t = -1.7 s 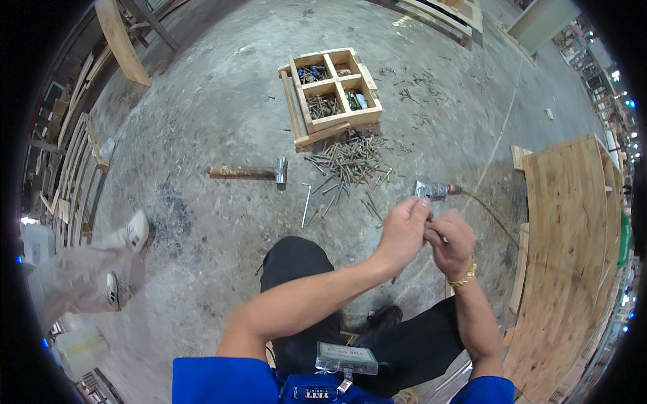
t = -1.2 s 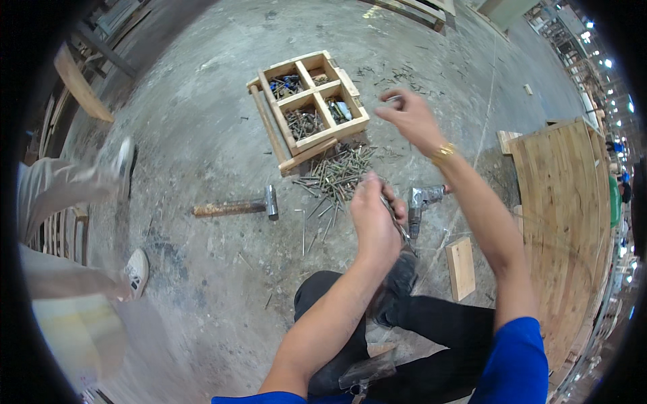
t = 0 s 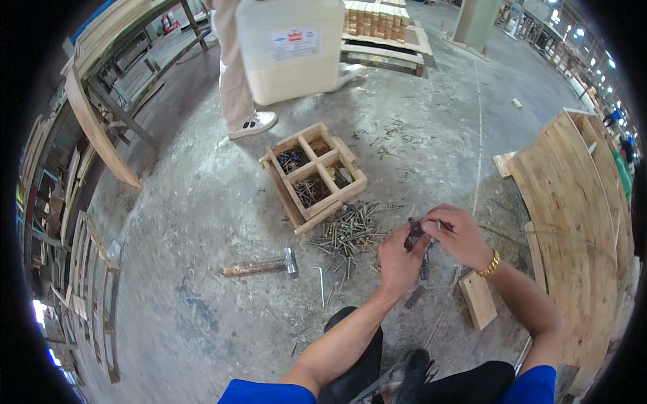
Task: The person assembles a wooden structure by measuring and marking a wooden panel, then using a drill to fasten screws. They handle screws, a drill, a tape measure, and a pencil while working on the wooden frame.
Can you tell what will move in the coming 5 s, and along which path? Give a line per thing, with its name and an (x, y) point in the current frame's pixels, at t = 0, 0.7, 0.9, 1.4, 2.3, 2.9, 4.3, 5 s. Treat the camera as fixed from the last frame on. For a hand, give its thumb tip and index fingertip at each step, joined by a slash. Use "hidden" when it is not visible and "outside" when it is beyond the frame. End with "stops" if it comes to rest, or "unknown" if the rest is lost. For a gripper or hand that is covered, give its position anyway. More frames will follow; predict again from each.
silver hex key: (439, 224) (449, 267) (455, 267) (465, 273) hidden hidden (493, 318) (490, 339)
short dark countersink bit: (413, 232) (422, 277) (432, 276) (440, 282) (440, 282) hidden hidden hidden
left hand: (426, 237)/(418, 223) (429, 285)/(424, 261) (440, 283)/(436, 258) (449, 290)/(444, 263) (447, 287)/(444, 259) (341, 185)/(330, 179) (450, 348)/(453, 313) (457, 352)/(462, 319)
right hand: (424, 227)/(426, 224) (437, 274)/(431, 270) (444, 274)/(440, 270) (454, 280)/(448, 273) (456, 275)/(448, 276) (455, 265)/(453, 261) (490, 329)/(480, 314) (478, 340)/(477, 325)

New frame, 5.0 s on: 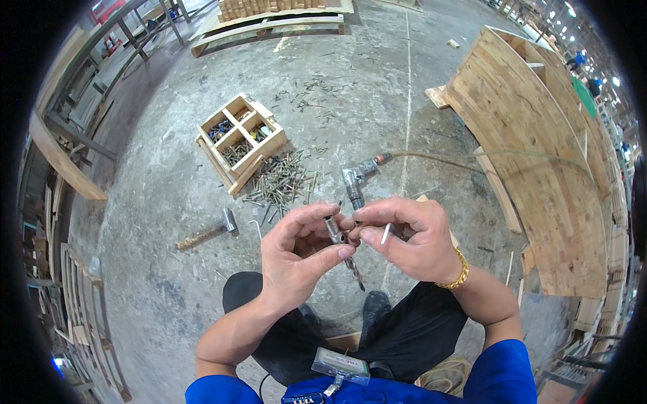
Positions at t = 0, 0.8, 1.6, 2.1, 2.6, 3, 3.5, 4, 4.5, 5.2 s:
silver hex key: (387, 233) (374, 237) (372, 245) (377, 255) (386, 259) (384, 258) (385, 240) (381, 241) stops
left hand: (346, 253)/(333, 207) (355, 271)/(335, 221) (352, 270)/(337, 219) (361, 272)/(349, 221) (363, 270)/(349, 214) (363, 269)/(348, 215) (362, 267)/(348, 217) (360, 265)/(346, 213) stops
right hand: (367, 234)/(359, 215) (361, 250)/(354, 238) (357, 250)/(358, 238) (363, 254)/(364, 243) (363, 252)/(367, 237) (361, 251)/(365, 236) (370, 248)/(367, 237) (369, 244)/(366, 234) (369, 246)/(364, 233) (363, 247)/(364, 237)

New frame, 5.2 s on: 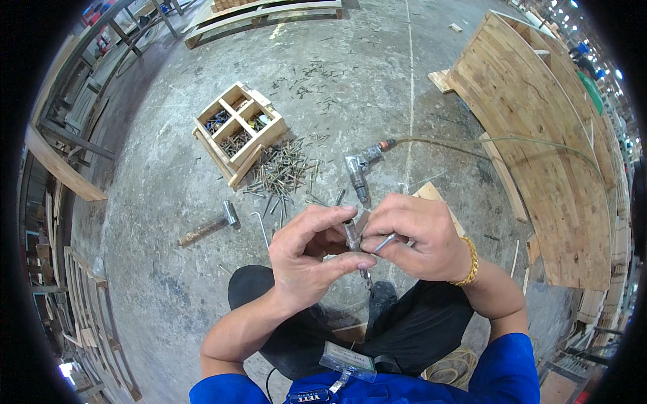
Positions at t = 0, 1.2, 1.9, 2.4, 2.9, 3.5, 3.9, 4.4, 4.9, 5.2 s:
long silver drill bit: (359, 255) (347, 267) (343, 264) (345, 264) (321, 226) (334, 238) (331, 239) (328, 240) (327, 240) (322, 251)
silver hex key: (386, 242) (422, 209) (414, 229) (416, 223) (376, 212) (342, 202) (339, 206) (370, 157) (372, 157) (367, 159)
left hand: (371, 265)/(352, 210) (337, 252)/(338, 197) (333, 251)/(329, 198) (335, 246)/(334, 198) (314, 200)/(319, 172) (328, 216)/(334, 181) (326, 211)/(337, 185) (334, 216)/(350, 200) (331, 213)/(348, 196) (336, 221)/(350, 207)
right hand: (372, 247)/(373, 236) (473, 179)/(431, 183) (389, 244)/(399, 223) (394, 228)/(403, 203) (365, 199)/(351, 169) (354, 205)/(352, 195) (354, 209)/(351, 200) (363, 221)/(357, 214) (360, 218)/(354, 208) (361, 223)/(355, 221)

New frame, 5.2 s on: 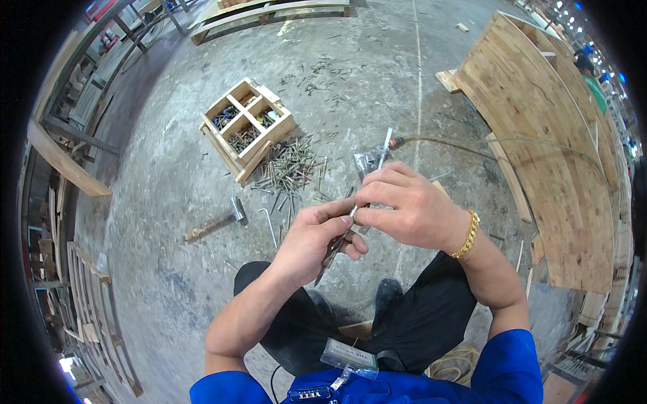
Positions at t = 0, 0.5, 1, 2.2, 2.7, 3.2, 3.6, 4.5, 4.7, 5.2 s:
silver pneumatic drill: (367, 162) (367, 162) (367, 162) (367, 162) (367, 162) (367, 162) (367, 168) (456, 110) (413, 148) (425, 153)
long silver drill bit: (335, 247) (339, 231) (336, 230) (340, 263) (336, 270) (308, 240) (301, 214) (235, 106) (254, 113) (283, 105)
silver hex key: (383, 157) (385, 154) (389, 157) (362, 245) (343, 254) (383, 194) (369, 255) stops
yellowish air hose: (454, 144) (454, 144) (454, 144) (454, 144) (454, 144) (454, 144) (454, 144) (425, 235) (408, 274) (413, 275)
left hand: (350, 218)/(363, 204) (333, 201)/(352, 189) (335, 196)/(356, 199) (351, 201)/(365, 235) (338, 209)/(345, 241) (304, 190)/(316, 212) (302, 210)/(300, 192) (246, 104)/(232, 87) (252, 101)/(251, 99) (280, 93)/(286, 96)
right hand: (375, 220)/(370, 217) (372, 217)/(365, 204) (367, 213)/(372, 199) (368, 242)/(374, 232) (350, 253)/(362, 244) (388, 206)/(392, 202) (382, 157)/(369, 148) (436, 167)/(434, 143) (406, 196)/(407, 166) (416, 208)/(412, 167)

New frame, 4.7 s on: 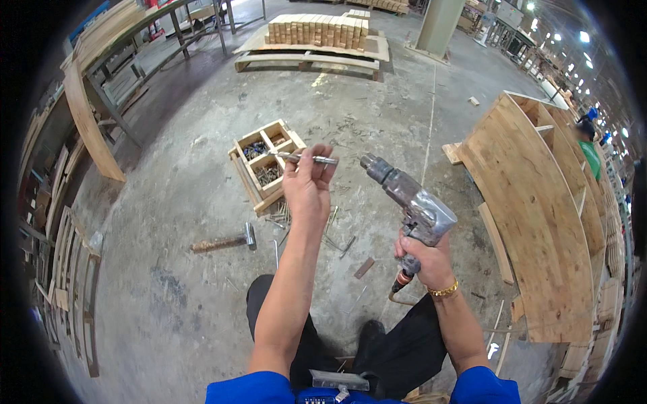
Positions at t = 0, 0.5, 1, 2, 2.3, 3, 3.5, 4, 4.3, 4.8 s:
silver pneumatic drill: (414, 205) (423, 210) (418, 212) (427, 208) (398, 211) (398, 238) (403, 238) (413, 238) (372, 192) hidden
long silver drill bit: (305, 158) (331, 158) (326, 157) (323, 158) (295, 160) (315, 156) (326, 151) (424, 44) outside hidden
yellowish air hose: (398, 301) (402, 304) (399, 308) (392, 310) (389, 311) (386, 303) (393, 304) (393, 306) (488, 288) hidden
left hand: (307, 149)/(305, 146) (331, 149)/(333, 152) (324, 150)/(329, 151) (348, 159)/(348, 153) (306, 159)/(328, 161) (318, 159)/(341, 167) (335, 164)/(374, 163) (383, 192)/(395, 191) (352, 138)/(373, 135) unknown
right hand: (405, 238)/(408, 218) (411, 248)/(411, 219) (412, 249)/(406, 221) (433, 253)/(413, 226) (397, 242)/(405, 213) (391, 285)/(405, 211) (398, 287)/(414, 214) (390, 272)/(372, 235) (401, 234)/(386, 167) unknown

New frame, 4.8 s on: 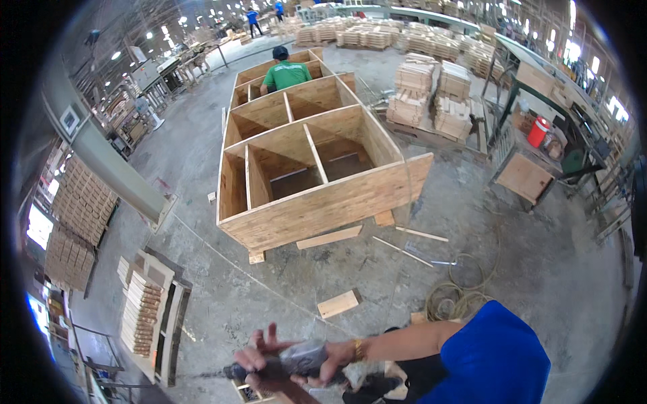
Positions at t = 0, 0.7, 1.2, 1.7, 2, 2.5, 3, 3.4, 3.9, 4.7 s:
silver pneumatic drill: (298, 361) (499, 99) (443, 37) hidden hidden hidden hidden outside (313, 3) (276, 30)
long silver drill bit: (204, 376) (426, 64) hidden hidden hidden hidden hidden hidden (300, 3) (273, 33)
yellowish air hose: (406, 192) hidden hidden (383, 19) (352, 30) (376, 40) (359, 22) (346, 19) (316, 10) (288, 28)
left hand: (250, 375)/(253, 366) (491, 83)/(487, 81) (434, 39)/(435, 42) (365, 91)/(357, 98) (369, 97)/(366, 105) (376, 54)/(375, 57) (338, 47)/(338, 50) (333, 51)/(333, 55) (335, 49)/(338, 49) (286, 39)/(285, 42)
right hand: (325, 379)/(273, 349) (528, 129)/(493, 118) (457, 39)/(444, 41) outside outside (408, 20)/(415, 18) (385, 13)/(391, 11) outside (317, 5)/(311, 3) (282, 28)/(274, 30)

